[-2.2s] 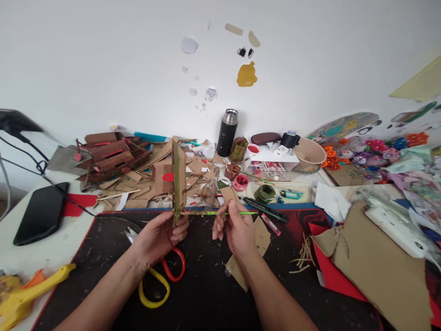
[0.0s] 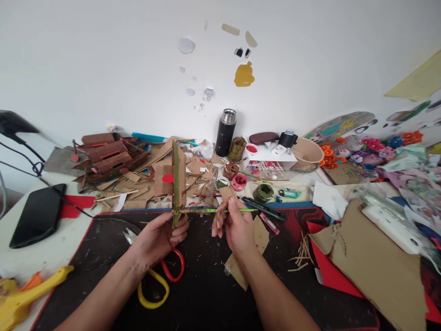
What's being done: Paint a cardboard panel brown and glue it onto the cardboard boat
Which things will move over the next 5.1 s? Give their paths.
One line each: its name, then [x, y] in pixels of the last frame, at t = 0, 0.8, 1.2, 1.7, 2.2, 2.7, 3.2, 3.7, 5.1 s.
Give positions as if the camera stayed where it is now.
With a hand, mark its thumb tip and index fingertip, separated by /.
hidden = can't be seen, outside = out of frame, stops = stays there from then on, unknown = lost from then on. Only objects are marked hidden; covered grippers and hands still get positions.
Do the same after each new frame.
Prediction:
green-edged cardboard panel with a red-dotted box: [177, 183] [178, 183] [177, 183] [179, 183] [181, 184] [183, 187] [185, 192] [186, 194] [189, 201]
bright green paintbrush: [218, 211] [218, 210] [217, 215] [219, 213] [222, 209] [225, 206] [244, 184] [247, 172] [249, 170]
left hand: [181, 213]/[175, 223] [181, 214]/[174, 224] [180, 213]/[176, 220] [181, 214]/[175, 223] [181, 214]/[179, 224] [183, 216]/[181, 224] [179, 219]/[181, 228] [179, 219]/[181, 229] [182, 225]/[179, 233]
right hand: [231, 196]/[220, 212] [232, 195]/[221, 211] [227, 198]/[217, 216] [232, 197]/[220, 213] [235, 196]/[223, 210] [240, 194]/[227, 207] [267, 170]/[248, 185] [269, 158]/[248, 174] [272, 156]/[250, 171]

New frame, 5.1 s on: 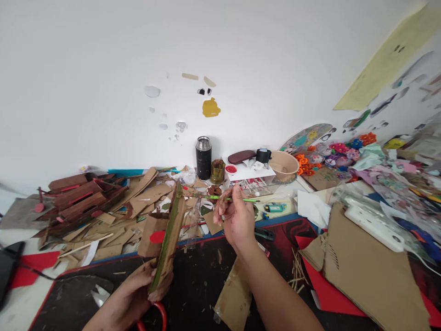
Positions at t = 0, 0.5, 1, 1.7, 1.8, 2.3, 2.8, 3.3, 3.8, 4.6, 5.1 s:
green-edged cardboard panel with a red-dotted box: [167, 238] [168, 239] [167, 238] [167, 237] [167, 237] [168, 239] [168, 239] [169, 241] [170, 242] [165, 230] [160, 231]
bright green paintbrush: [221, 198] [223, 195] [221, 200] [218, 204] [218, 203] [222, 199] [224, 197] [225, 194] [224, 194] [220, 207] [290, 221]
right hand: [238, 182]/[224, 198] [243, 182]/[225, 196] [237, 185]/[223, 200] [234, 189]/[222, 205] [236, 187]/[221, 203] [239, 185]/[224, 199] [246, 184]/[228, 198] [245, 184]/[228, 195] [242, 184]/[227, 195] [233, 193]/[221, 206] [293, 206]/[279, 220]

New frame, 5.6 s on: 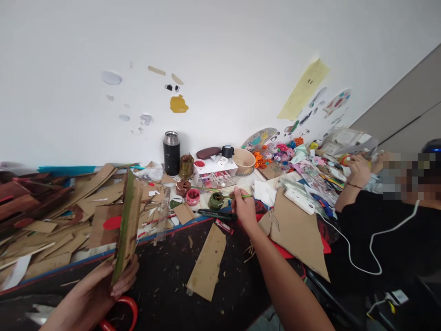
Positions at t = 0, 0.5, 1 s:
left hand: [124, 258]/[126, 267] [126, 259]/[126, 268] [123, 260]/[122, 274]
right hand: [234, 187]/[231, 197] [241, 190]/[239, 192] [238, 191]/[234, 192]

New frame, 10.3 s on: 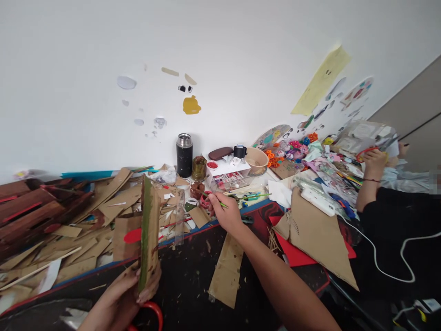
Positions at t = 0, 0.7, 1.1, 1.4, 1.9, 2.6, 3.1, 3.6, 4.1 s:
green-edged cardboard panel with a red-dotted box: [146, 235] [146, 235] [145, 235] [147, 234] [143, 229] [146, 224] stops
green paintbrush with a brown-stained tip: [214, 200] [221, 195] [220, 196] [221, 195] [212, 194] [204, 208] [202, 207] [201, 208] [199, 213]
left hand: [145, 267]/[150, 278] [145, 266]/[149, 278] [145, 266]/[149, 277] [145, 267]/[152, 275] [144, 263]/[145, 274] [150, 254]/[144, 269] stops
right hand: [211, 194]/[209, 205] [225, 186]/[219, 197] [224, 186]/[217, 197] [225, 185]/[217, 195] [226, 181]/[217, 195] [219, 192]/[208, 208] [217, 194]/[206, 209] [216, 194]/[205, 208] [215, 196]/[204, 212]

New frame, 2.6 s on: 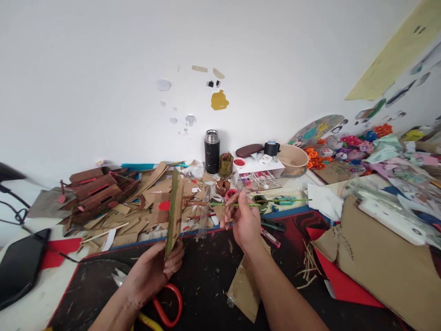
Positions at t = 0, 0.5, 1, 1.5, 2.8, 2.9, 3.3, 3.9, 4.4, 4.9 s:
green-edged cardboard panel with a red-dotted box: [173, 211] [176, 213] [175, 213] [175, 213] [177, 216] stops
left hand: [174, 240]/[168, 253] [176, 242]/[170, 255] [175, 242]/[169, 256] [174, 243]/[169, 255] [176, 245]/[172, 256] [176, 245]/[172, 256] [176, 245]/[172, 257] [177, 246]/[176, 257] stops

